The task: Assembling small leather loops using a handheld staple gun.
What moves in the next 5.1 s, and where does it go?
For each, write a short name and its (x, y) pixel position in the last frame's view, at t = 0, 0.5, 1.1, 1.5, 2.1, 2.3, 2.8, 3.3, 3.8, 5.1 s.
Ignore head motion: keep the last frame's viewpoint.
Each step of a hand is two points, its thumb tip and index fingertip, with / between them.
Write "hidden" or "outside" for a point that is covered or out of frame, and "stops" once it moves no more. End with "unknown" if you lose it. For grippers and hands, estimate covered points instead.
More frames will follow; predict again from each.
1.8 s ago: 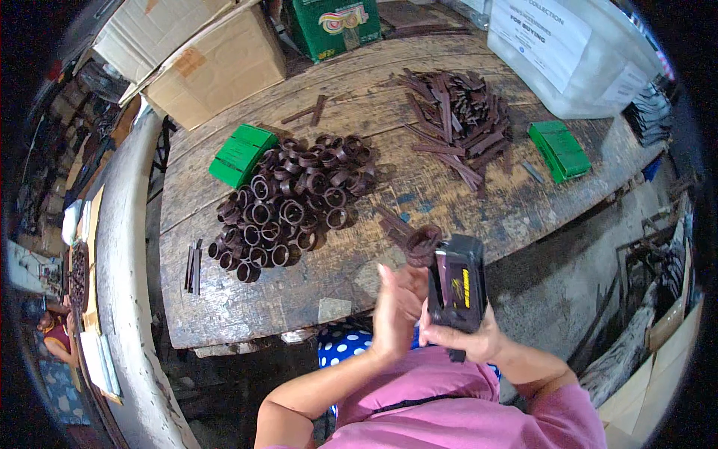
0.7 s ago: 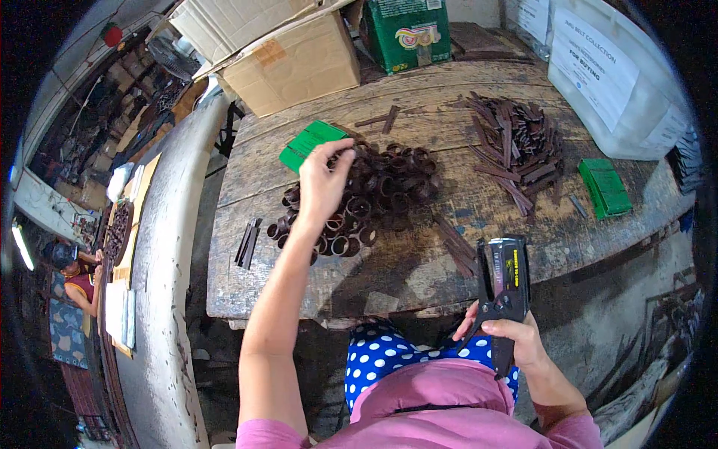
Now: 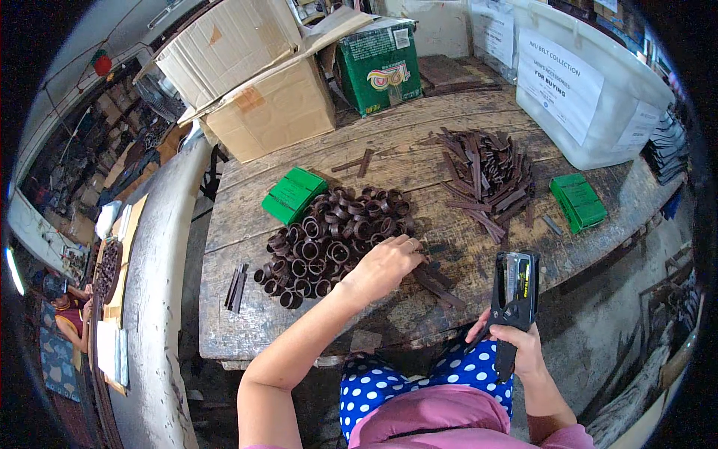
black plier stapler: (515, 297) (523, 258) (522, 235) (505, 249) (508, 276) (503, 266) (499, 264) (490, 269) (472, 316) (485, 345)
brown leather loop strip: (432, 277) (448, 251) (467, 294) (444, 269) (449, 272) (452, 273) (454, 275) (445, 274) (434, 283) (468, 305)
left hand: (406, 267)/(419, 256) (429, 279)/(427, 275) (450, 327)/(449, 319) (442, 282)/(442, 273) (439, 272)/(442, 274) (440, 277)/(442, 277) (448, 283)/(444, 278) (438, 281)/(436, 279) (425, 294)/(422, 288) (418, 326)/(473, 327)
right hand: (494, 329)/(486, 315) (482, 292)/(486, 276) (479, 262)/(485, 254) (466, 287)/(473, 271) (458, 298)/(464, 280) (461, 291)/(469, 273) (460, 290)/(469, 270) (465, 302)/(476, 278) (492, 330)/(495, 299) (437, 391)/(441, 373)

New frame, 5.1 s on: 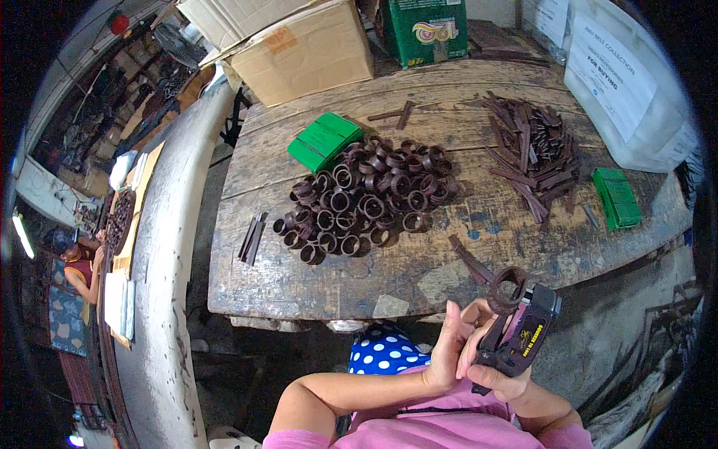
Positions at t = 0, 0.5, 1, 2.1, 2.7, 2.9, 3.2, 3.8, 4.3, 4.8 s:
black plier stapler: (518, 335) (501, 295) (495, 299) (562, 261) (562, 224) (549, 220) (542, 240) (540, 270) (536, 253) (530, 250)
brown leather loop strip: (507, 287) (482, 250) (460, 230) hidden hidden hidden hidden hidden hidden hidden
brown leather loop strip: hidden hidden hidden (474, 251) (500, 281) (505, 288) (488, 253) stops
left hand: (450, 302)/(504, 311) (450, 275)/(459, 240) (455, 229)/(460, 211) (458, 255)/(457, 244) (478, 312)/(476, 307) (491, 315)/(492, 303) (485, 265)/(482, 257) (483, 255)/(482, 256) (480, 261)/(480, 259) (483, 264)/(481, 260)
right hand: (462, 377)/(469, 358) (478, 336)/(474, 321) (483, 342)/(471, 328) (529, 293)/(530, 279) (519, 251)/(525, 241) (511, 255)/(517, 242) (503, 276)/(509, 258) (495, 283)/(506, 262) (497, 274)/(506, 255) (493, 275)/(503, 255)

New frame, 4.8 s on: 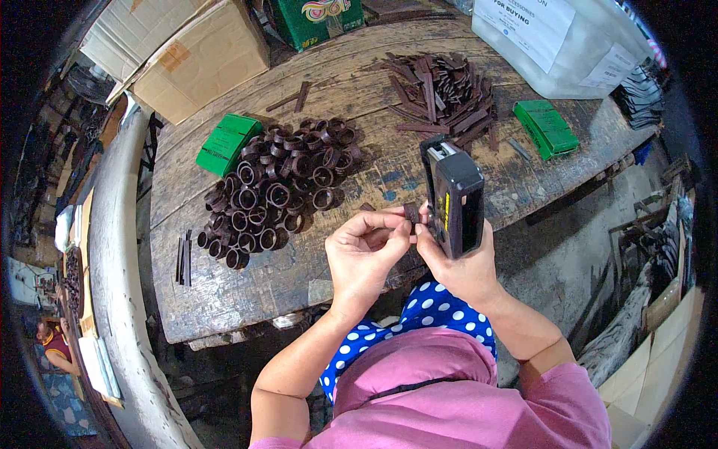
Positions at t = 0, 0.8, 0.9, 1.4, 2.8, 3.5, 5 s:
black plier stapler: (453, 199) (441, 258) (441, 259) (442, 261) (421, 248) (471, 230) (463, 169)
brown leather loop strip: (412, 216) (393, 228) (397, 229) (402, 233) (377, 217) hidden hidden
brown leather loop strip: (368, 209) (368, 209) (368, 209) (368, 209) (368, 209) (368, 209) (434, 253)
left hand: (404, 225)/(401, 221) (387, 242)/(384, 234) (390, 244)/(386, 235) (393, 249)/(390, 239) (370, 218)/(375, 191) (309, 173)/(317, 150) (422, 278)/(426, 266)
right hand: (418, 234)/(424, 211) (472, 272)/(468, 234) (471, 272)/(468, 235) (473, 273)/(471, 237) (417, 299)/(403, 287) (464, 279)/(445, 265) (432, 213)/(435, 201)

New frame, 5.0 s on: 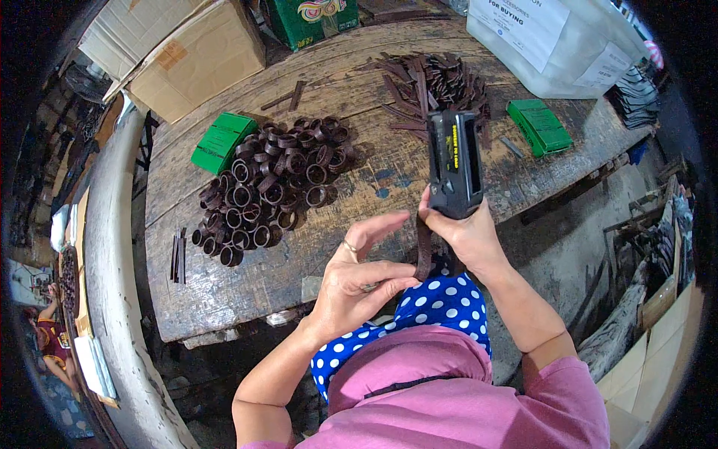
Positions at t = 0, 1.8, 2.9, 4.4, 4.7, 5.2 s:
black plier stapler: (454, 166) (434, 205) (425, 264) (455, 268) (422, 243) (468, 249)
brown leather loop strip: (424, 247) (393, 222) (376, 234) (423, 219) (345, 209) hidden
left hand: (413, 273)/(417, 261) (391, 234)/(388, 231) (374, 253)/(371, 243) (347, 261)/(409, 231) (352, 234)/(345, 177) (269, 161)/(266, 140)
right hand: (424, 209)/(427, 198) (405, 244)/(412, 224) (457, 273)/(454, 239) (397, 327)/(402, 305) (404, 295)/(399, 281) (452, 288)/(437, 281)

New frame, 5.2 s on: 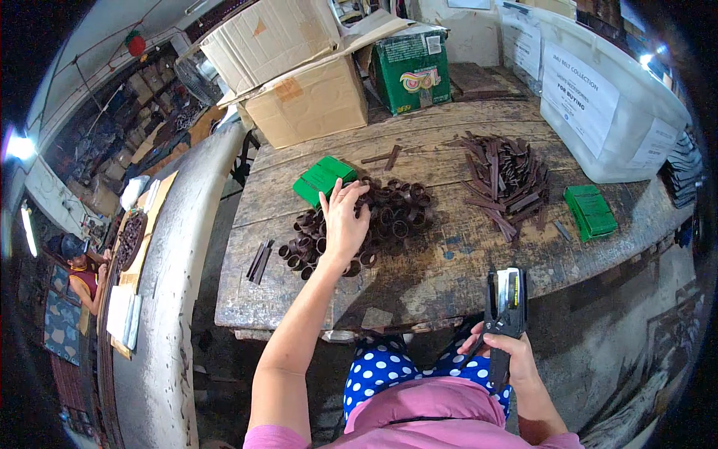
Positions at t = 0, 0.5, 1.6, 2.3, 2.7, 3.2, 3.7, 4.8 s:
black plier stapler: (506, 309) (524, 289) (521, 297) (527, 285) stops
pair of brown leather strips: (387, 157) (387, 157) (371, 137) stops
left hand: (363, 207)/(363, 189) (369, 181)/(368, 172) (373, 131)/(364, 130) (338, 269)/(306, 222) (346, 285)/(309, 227) (352, 267)/(315, 209) (350, 259)/(310, 207) (415, 207)/(426, 186)
right hand: (487, 338)/(476, 332) (504, 311)/(499, 305) (503, 316)/(502, 310) (517, 304)/(505, 303) (513, 303)/(504, 300) stops

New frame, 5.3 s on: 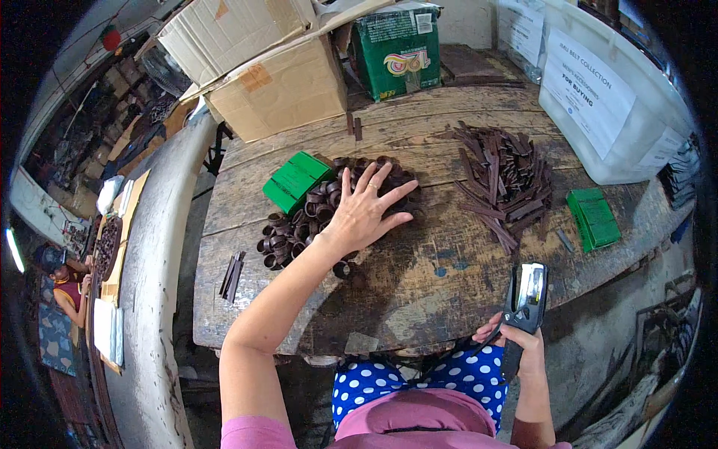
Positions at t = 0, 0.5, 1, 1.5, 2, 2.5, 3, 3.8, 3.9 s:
green staple box pack: (296, 182) (308, 176) (304, 166) (295, 160) stops
brown leather loop: hidden (436, 212) (436, 212) (436, 212) (449, 204) (462, 197) hidden hidden hidden
left hand: (406, 213)/(415, 183) (300, 199)/(303, 171) (303, 190)/(304, 172) (288, 160)/(288, 147) (461, 201)/(473, 186) (455, 202)/(460, 189) (354, 171)/(365, 160) (387, 287)/(396, 249) (371, 257)/(381, 226)

